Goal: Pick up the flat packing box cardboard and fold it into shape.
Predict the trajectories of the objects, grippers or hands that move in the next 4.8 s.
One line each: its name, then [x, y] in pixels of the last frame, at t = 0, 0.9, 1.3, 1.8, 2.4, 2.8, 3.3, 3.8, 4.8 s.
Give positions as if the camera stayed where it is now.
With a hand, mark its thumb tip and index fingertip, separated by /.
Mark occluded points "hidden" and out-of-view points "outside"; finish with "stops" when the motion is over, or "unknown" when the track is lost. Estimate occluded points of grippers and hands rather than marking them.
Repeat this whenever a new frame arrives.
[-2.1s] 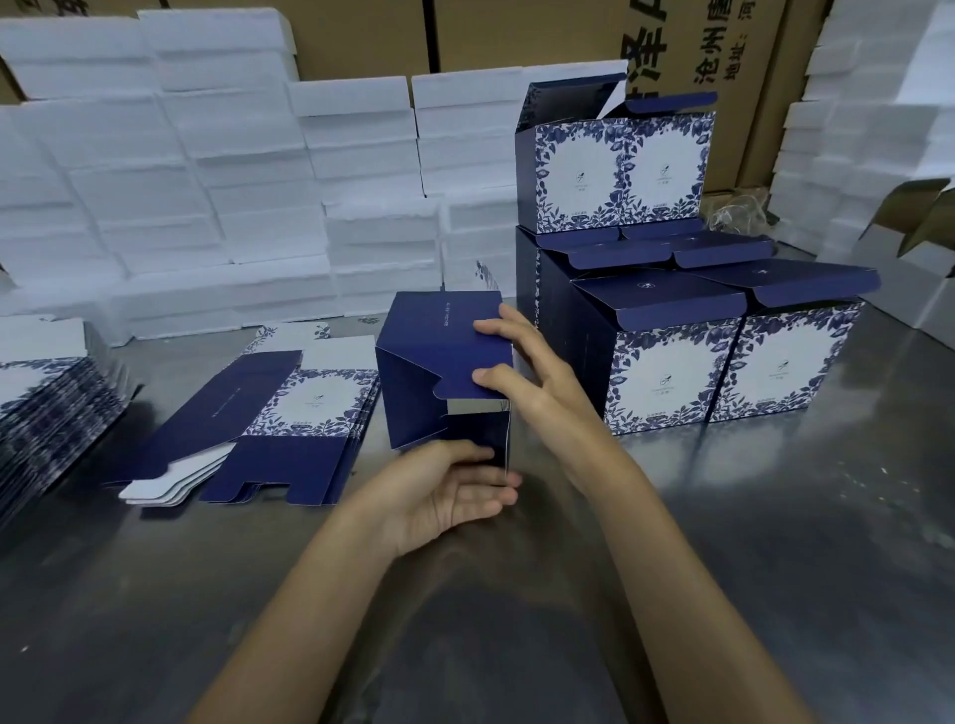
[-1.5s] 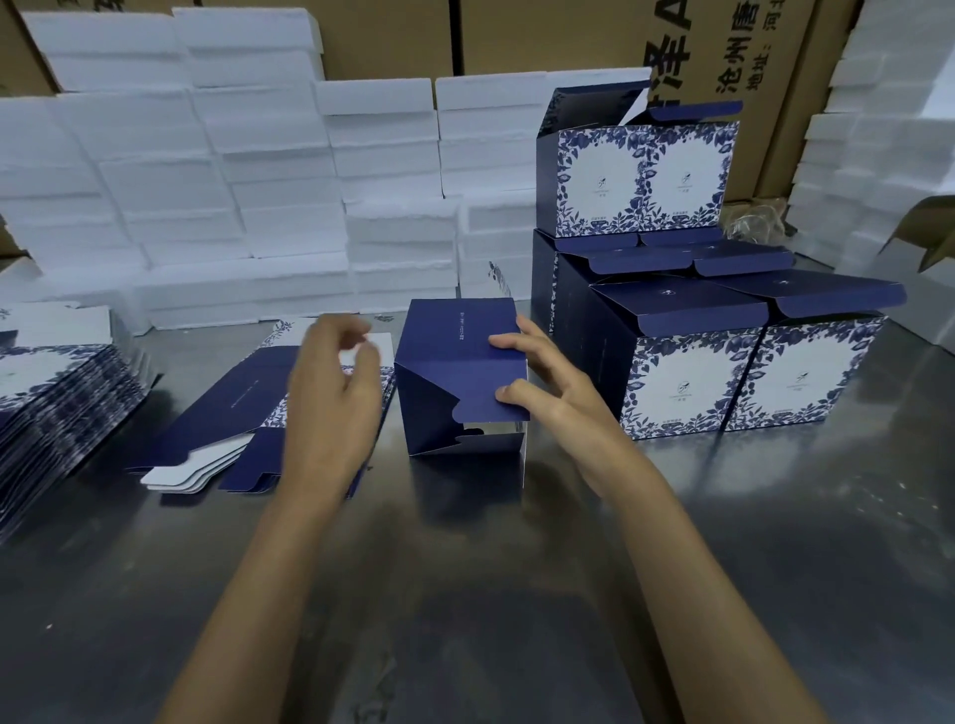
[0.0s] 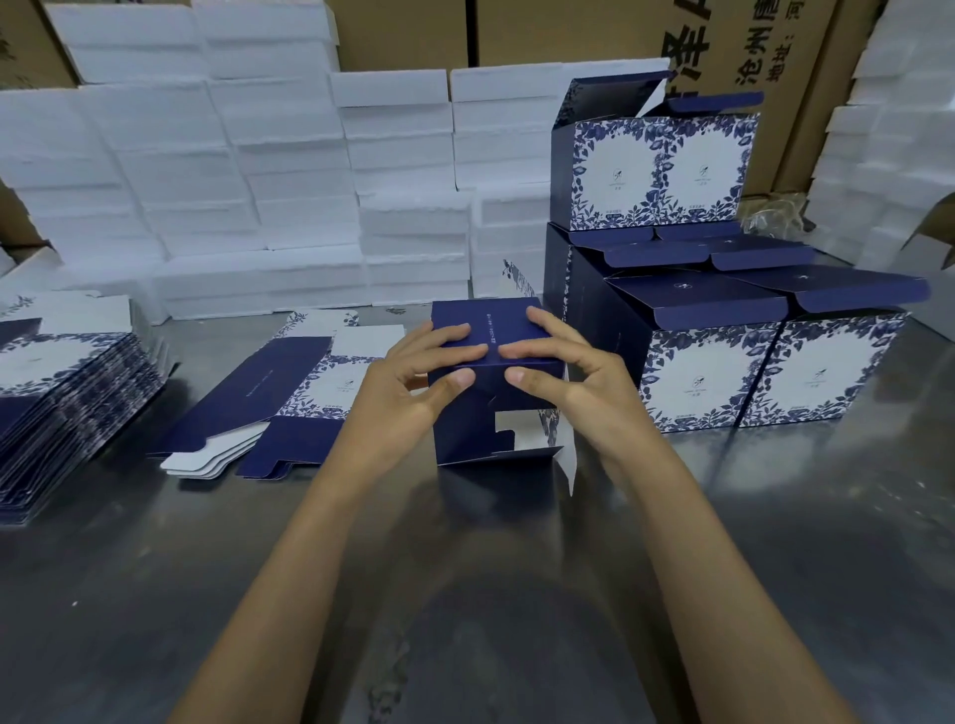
navy floral packing box: [495, 381] [497, 372] [503, 366] [512, 369] [513, 370] [513, 341] [519, 362] [490, 375] [503, 399]
left hand: [467, 371]/[481, 344] [507, 418]/[489, 387] [496, 423]/[449, 328] [485, 418]/[462, 326] [488, 413]/[464, 325] [477, 379]/[469, 319] [445, 360]/[408, 325] [421, 352]/[416, 336] [447, 344]/[414, 378]
right hand: [504, 375]/[503, 340] [564, 415]/[527, 372] [497, 410]/[522, 350] [509, 376]/[543, 358] [508, 375]/[542, 356] [527, 343]/[536, 325] [563, 385]/[597, 328] [547, 367]/[568, 323] [532, 358]/[545, 282]

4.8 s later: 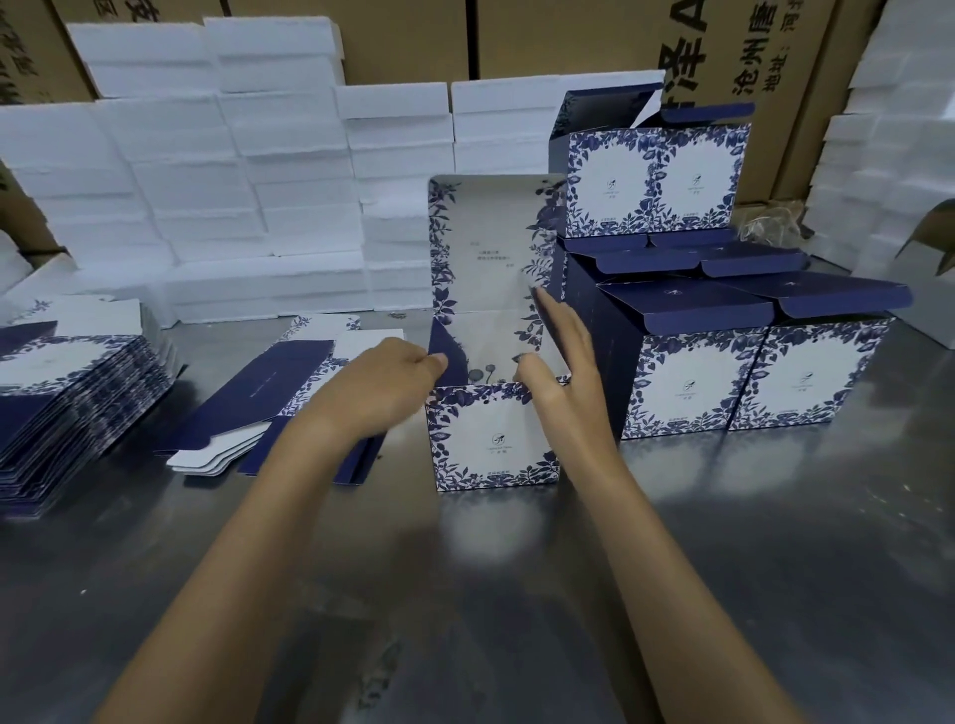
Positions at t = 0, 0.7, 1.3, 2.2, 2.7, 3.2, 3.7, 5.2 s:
navy floral packing box: [494, 400] [492, 400] [487, 419] [492, 436] [495, 433] [495, 440] [496, 439] [494, 403]
left hand: [441, 347]/[408, 379] [432, 329]/[420, 351] [426, 329]/[416, 349] [430, 343]/[437, 335] [456, 329]/[461, 338] [442, 338]/[440, 348] [436, 327]/[437, 336] [475, 389]/[476, 370]
right hand: [521, 360]/[535, 288] [506, 362]/[512, 306] [529, 363]/[574, 373] [561, 323]/[527, 335] [478, 334]/[482, 348] [511, 333]/[509, 345] [506, 322]/[505, 330] [510, 388]/[522, 391]

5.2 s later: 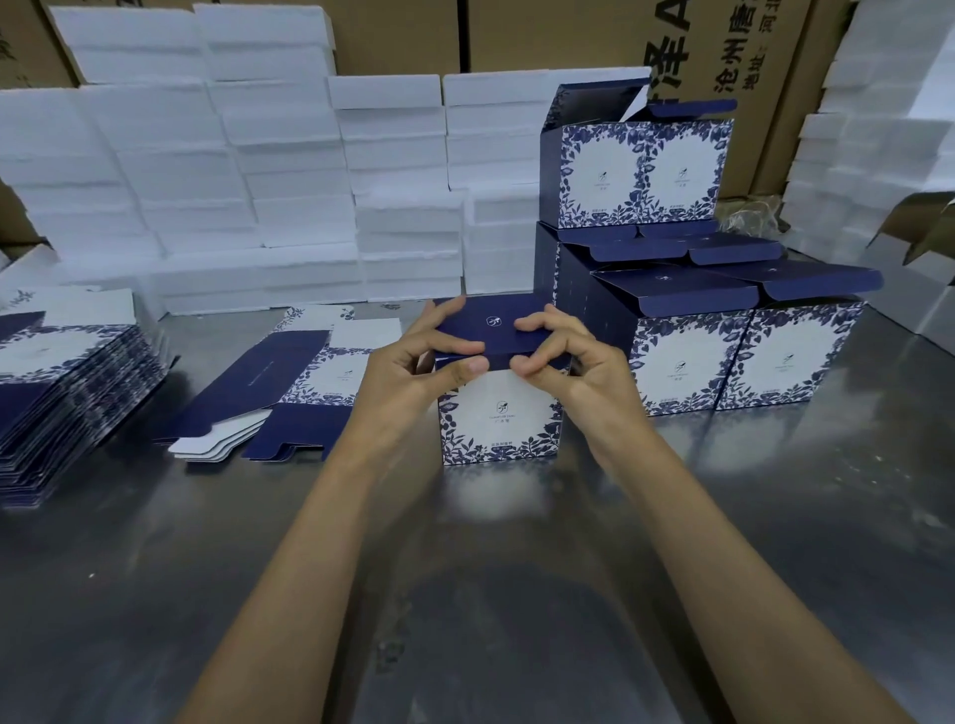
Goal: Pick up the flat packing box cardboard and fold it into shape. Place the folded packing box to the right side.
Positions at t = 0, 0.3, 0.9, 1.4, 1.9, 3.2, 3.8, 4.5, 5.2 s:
navy floral packing box: [500, 382] [500, 381] [499, 377] [497, 372] [541, 218] [737, 175] [725, 179] stops
navy floral packing box: [291, 382] [291, 382] [291, 382] [291, 382] [291, 382] [291, 382] [291, 382] [286, 354] [416, 328]
left hand: [481, 370]/[480, 351] [473, 368]/[476, 348] [465, 370]/[471, 337] [487, 429]/[446, 354] [536, 303]/[488, 223] [639, 204]/[617, 169] [286, 387]/[255, 367] [259, 378]/[205, 348] [382, 362]/[354, 290]
right hand: [513, 369]/[525, 371] [523, 366]/[529, 355] [532, 361]/[529, 324] [512, 406]/[550, 372] [569, 293]/[597, 234] [677, 198]/[705, 170] [421, 428]/[422, 402] [360, 364]/[366, 362] [512, 341]/[470, 370]

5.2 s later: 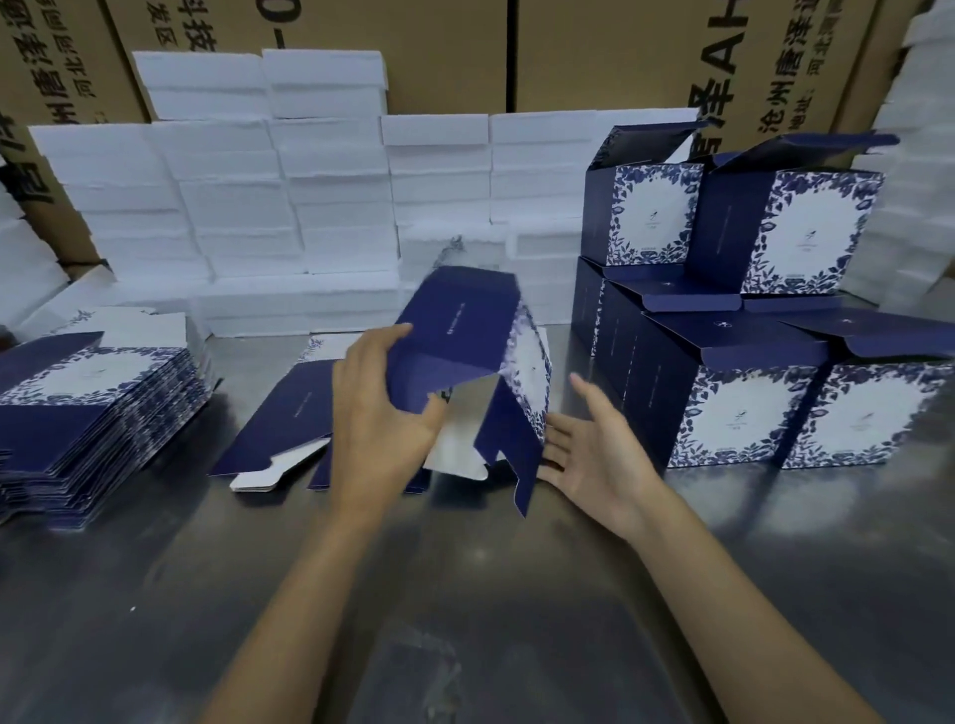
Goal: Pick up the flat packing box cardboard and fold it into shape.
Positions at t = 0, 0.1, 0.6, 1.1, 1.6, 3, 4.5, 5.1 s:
navy floral packing box: [470, 366] [504, 358] [527, 406] [491, 403] [508, 447] [513, 399] [494, 412] [500, 412]
left hand: [433, 399]/[409, 326] [472, 417]/[456, 342] [494, 411]/[475, 371] [424, 400]/[424, 384] [419, 393]/[426, 404] [476, 418]/[480, 353] [475, 424]/[485, 375] [476, 424]/[491, 378]
right hand: [564, 381]/[516, 408] [589, 359]/[515, 401] [581, 410]/[566, 408] [580, 399]/[557, 393] [581, 402]/[560, 402] [595, 382]/[547, 360] [528, 461]/[570, 483] [541, 437]/[589, 462]

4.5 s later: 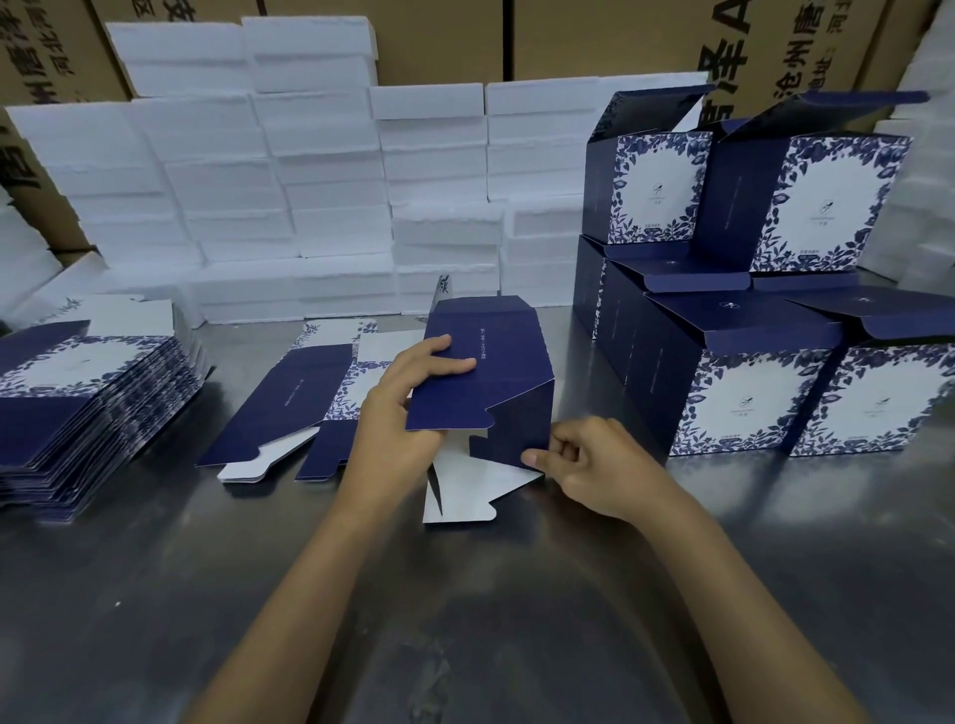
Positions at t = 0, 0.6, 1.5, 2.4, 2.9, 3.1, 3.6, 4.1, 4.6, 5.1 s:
navy floral packing box: [485, 400] [490, 401] [505, 409] [509, 381] [509, 381] [502, 388] [497, 388] [514, 402] [511, 403] [509, 390]
left hand: [465, 413]/[474, 362] [466, 413]/[480, 365] [498, 400]/[496, 371] [447, 375]/[457, 342] [516, 453]/[539, 452] [488, 467]/[494, 497] [489, 394]/[481, 354] [510, 398]/[510, 373] [498, 390]/[503, 369] [528, 451]/[498, 415]
right hand: [522, 450]/[565, 473] [535, 426]/[585, 452] [509, 401]/[511, 371] [599, 350]/[595, 327] [527, 376]/[542, 321] [530, 397]/[540, 335] [528, 414]/[535, 339] [516, 409]/[514, 379] [527, 402]/[520, 373] [556, 361]/[543, 333]

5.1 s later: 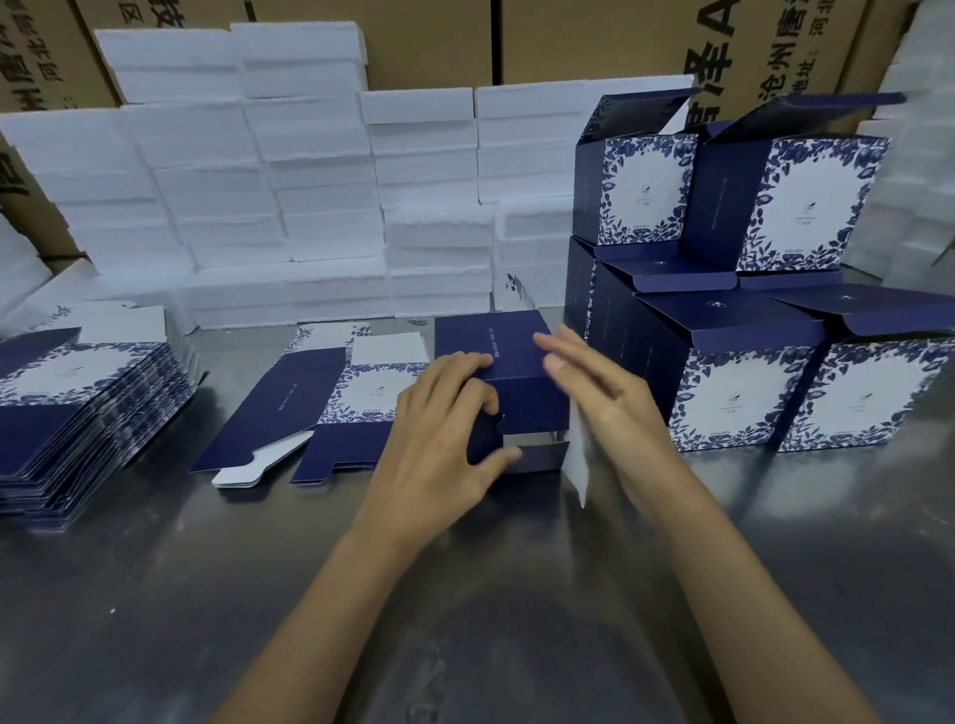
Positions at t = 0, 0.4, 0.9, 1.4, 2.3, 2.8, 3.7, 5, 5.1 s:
navy floral packing box: [501, 391] [490, 389] [511, 392] [509, 389] [510, 374] [494, 394] [523, 419] [514, 417] [514, 419]
left hand: [520, 451]/[490, 416] [491, 433]/[481, 406] [493, 438]/[459, 346] [472, 407]/[467, 340] [463, 394]/[418, 349] [416, 364]/[436, 373] [459, 365]/[432, 397] [472, 338]/[471, 333] [462, 352]/[473, 335]
right hand: [546, 362]/[533, 335] [521, 463]/[513, 383] [519, 409]/[543, 390] [508, 401]/[536, 389] [562, 383]/[593, 349] [556, 386]/[584, 324] [546, 387]/[569, 313] [533, 359]/[556, 312] [561, 334]/[545, 325]

